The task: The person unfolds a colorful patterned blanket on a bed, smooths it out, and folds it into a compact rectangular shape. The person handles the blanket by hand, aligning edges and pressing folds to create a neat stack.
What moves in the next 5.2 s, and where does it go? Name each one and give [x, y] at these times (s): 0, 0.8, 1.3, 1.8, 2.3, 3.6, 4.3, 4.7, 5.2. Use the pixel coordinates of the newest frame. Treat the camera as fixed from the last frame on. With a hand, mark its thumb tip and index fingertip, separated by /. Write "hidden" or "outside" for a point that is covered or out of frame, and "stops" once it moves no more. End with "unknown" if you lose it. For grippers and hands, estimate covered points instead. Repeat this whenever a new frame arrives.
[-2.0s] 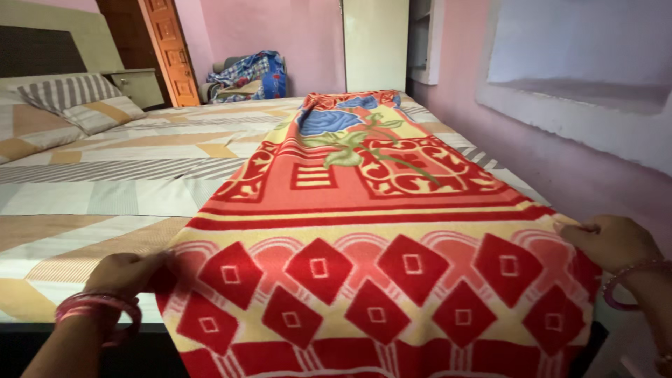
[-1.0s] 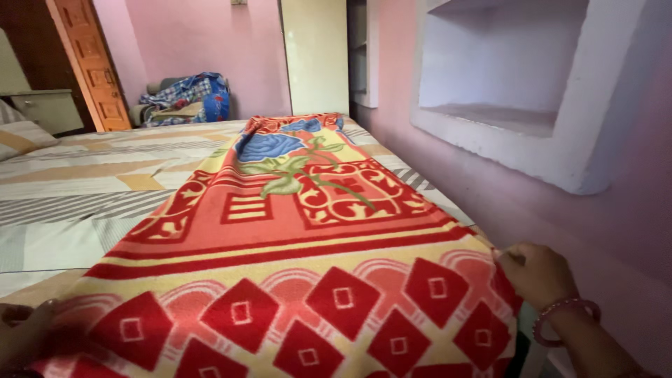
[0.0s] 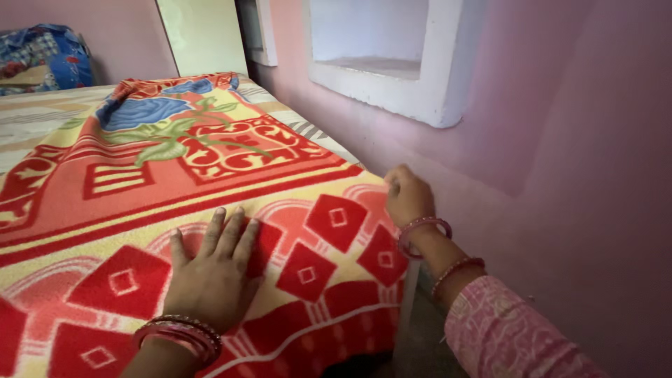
red floral patterned blanket: [173, 134] [170, 143] [147, 140] [156, 145] [152, 139] [150, 145] [139, 143] stops
left hand: [262, 271]/[257, 213] [272, 281]/[260, 222] [16, 279]/outside outside outside [101, 245]/[75, 225] [118, 244]/[108, 226] [132, 251]/[124, 225] [76, 251]/[58, 222]
right hand: [395, 182]/[390, 176] [312, 197]/[318, 169] [166, 269]/[170, 215] [110, 337]/[77, 281] [180, 247]/[194, 211] [163, 245]/[170, 208] [200, 228]/[205, 198] [195, 231]/[207, 213] [174, 205]/[178, 185]

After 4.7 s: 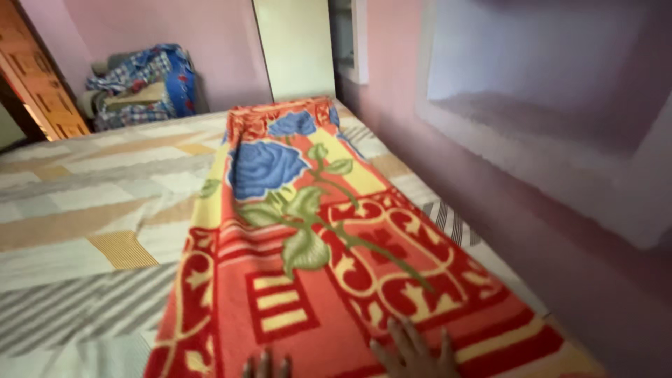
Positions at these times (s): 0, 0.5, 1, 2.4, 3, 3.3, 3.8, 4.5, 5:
red floral patterned blanket: [299, 212] [299, 212] [299, 212] [299, 212] [299, 212] [299, 212] [299, 212] [299, 212] [260, 186]
left hand: [296, 365]/[291, 340] outside/[240, 346] [337, 369]/[277, 320] [267, 303]/[207, 308] [252, 291]/[198, 301] [253, 289]/[208, 301] [338, 243]/[314, 262] [372, 218]/[354, 232] [390, 227]/[374, 234]
right hand: [376, 376]/[375, 336] outside/[376, 345] [538, 281]/[474, 258] [330, 155]/[319, 158] [294, 150]/[285, 154] [288, 153]/[276, 157] [294, 157]/[287, 161] [351, 182]/[338, 186] [358, 185]/[343, 187]

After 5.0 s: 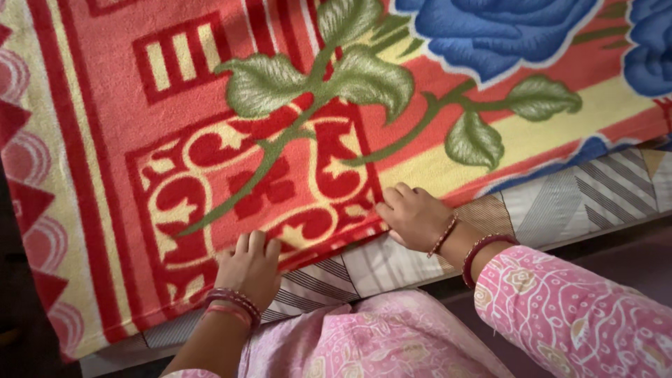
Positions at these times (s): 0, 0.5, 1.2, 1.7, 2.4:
red floral patterned blanket: [388, 68] [393, 86] [390, 103] [399, 89] [409, 83]
left hand: [277, 269]/[274, 246] [262, 272]/[265, 264] [284, 266]/[278, 252] [382, 172]/[375, 161] [496, 191]/[501, 171]
right hand: [390, 234]/[384, 210] [387, 237]/[386, 235] [387, 233]/[392, 227] [523, 149]/[523, 149] [612, 132]/[606, 137]

